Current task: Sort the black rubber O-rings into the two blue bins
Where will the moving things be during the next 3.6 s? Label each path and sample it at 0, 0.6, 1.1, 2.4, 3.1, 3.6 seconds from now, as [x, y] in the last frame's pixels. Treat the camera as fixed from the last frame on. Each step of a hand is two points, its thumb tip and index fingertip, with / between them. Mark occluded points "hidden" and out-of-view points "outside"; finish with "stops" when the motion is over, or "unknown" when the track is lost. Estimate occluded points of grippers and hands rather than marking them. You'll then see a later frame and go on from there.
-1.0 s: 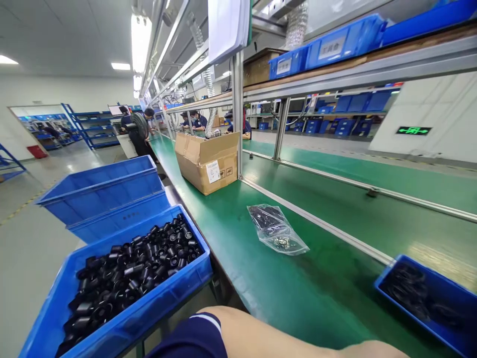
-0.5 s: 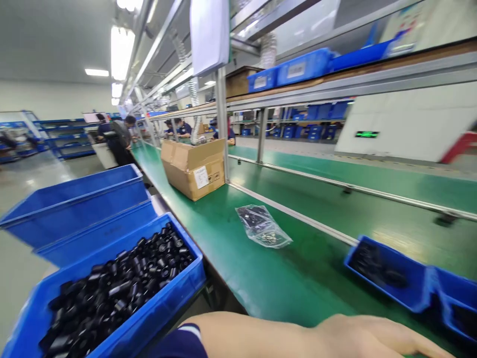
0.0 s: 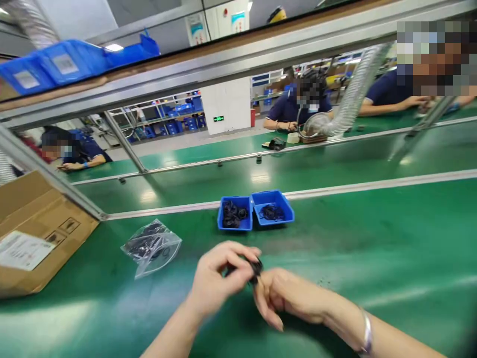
clear zip bag of black O-rings: [151, 247] [151, 247] [151, 247] [157, 219] [177, 238] [177, 227]
left hand: [251, 266]/[247, 273] [245, 225]/[242, 209] [154, 259]/[150, 245] [95, 194]/[100, 199] [137, 217]/[149, 220] [129, 215]/[144, 215]
right hand: [263, 273]/[266, 314] [264, 253]/[273, 267] [246, 261]/[258, 274] [147, 177]/[145, 172] [28, 24]/[60, 35] [64, 68]/[82, 62]

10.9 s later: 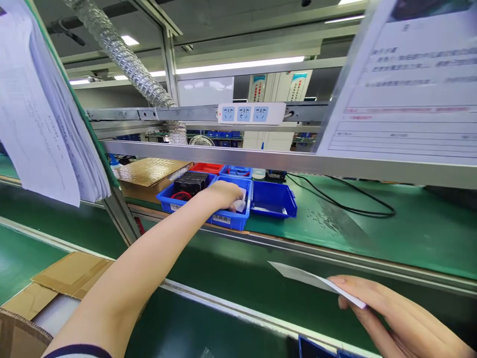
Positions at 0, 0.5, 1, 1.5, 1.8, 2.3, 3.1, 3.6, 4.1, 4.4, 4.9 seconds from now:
white paper slip: [315, 281] [329, 320] [320, 300] outside outside outside outside outside outside outside outside
small stack of white note papers: [239, 204] [235, 198] stops
left hand: [232, 211]/[240, 200] [235, 212]/[239, 196] [252, 262]/[251, 255] [221, 357]/[234, 335] outside outside outside outside outside outside outside
right hand: [353, 302]/[341, 282] [383, 339]/[360, 321] [370, 335]/[356, 320] outside outside outside outside outside outside outside outside

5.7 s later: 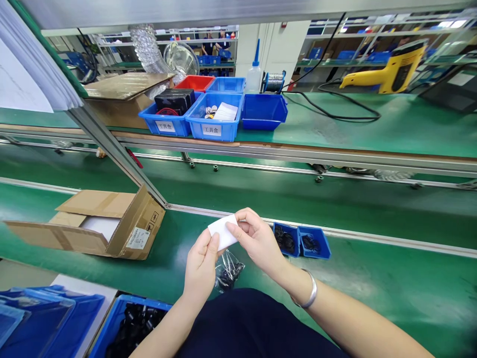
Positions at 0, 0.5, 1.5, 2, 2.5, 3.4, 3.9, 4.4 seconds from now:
white paper slip: [224, 232] [223, 231] [222, 229] [224, 225] [220, 219] [227, 227] [222, 228] [222, 225]
left hand: [219, 235]/[222, 219] [217, 233]/[221, 218] [219, 230]/[220, 218] [222, 232]/[223, 219] [220, 233]/[216, 216] [224, 240]/[224, 224] [223, 239]/[219, 224] [221, 235]/[209, 209]
right hand: [227, 225]/[231, 227] [227, 224]/[230, 227] [228, 222]/[230, 227] [231, 217]/[232, 223] [224, 229]/[227, 231] [224, 245]/[230, 251] [236, 240]/[241, 244] [232, 238]/[239, 243]

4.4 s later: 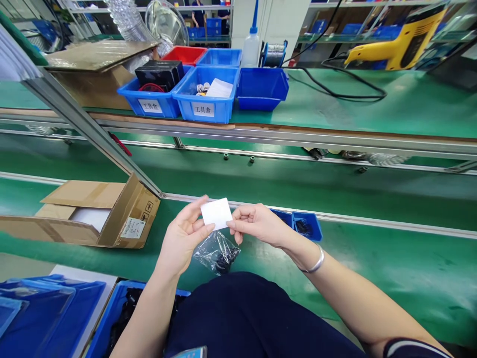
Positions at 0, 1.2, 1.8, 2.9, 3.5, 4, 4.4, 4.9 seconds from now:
white paper slip: [217, 214] [217, 206] [213, 210] [210, 208] [213, 216] [221, 223] [224, 251] [222, 258]
left hand: [216, 223]/[203, 198] [198, 220]/[196, 206] [210, 220]/[209, 211] [204, 217]/[201, 206] [212, 223]/[207, 201] [219, 236]/[218, 221] [218, 237]/[218, 241] [221, 236]/[217, 249]
right hand: [227, 226]/[234, 231] [226, 217]/[235, 227] [217, 226]/[225, 231] [232, 206]/[232, 197] [224, 221]/[211, 207] [225, 214]/[230, 214] [225, 231]/[226, 229] [224, 243]/[227, 244]

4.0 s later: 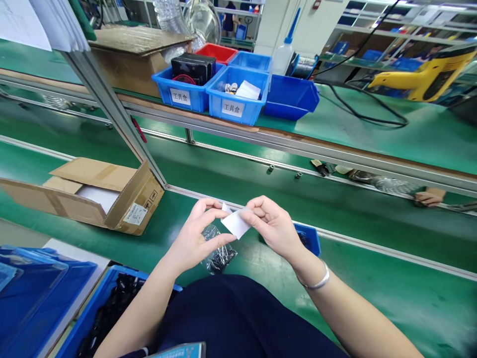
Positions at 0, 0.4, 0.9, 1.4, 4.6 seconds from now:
white paper slip: [236, 222] [236, 249] [234, 257] [234, 251] hidden
left hand: [232, 234]/[232, 219] [231, 234]/[230, 239] [234, 234]/[227, 246] [233, 228]/[226, 240] [275, 56]/[270, 63]
right hand: [242, 214]/[245, 214] [241, 230]/[240, 229] [239, 242]/[239, 243] [236, 231]/[238, 239] unknown

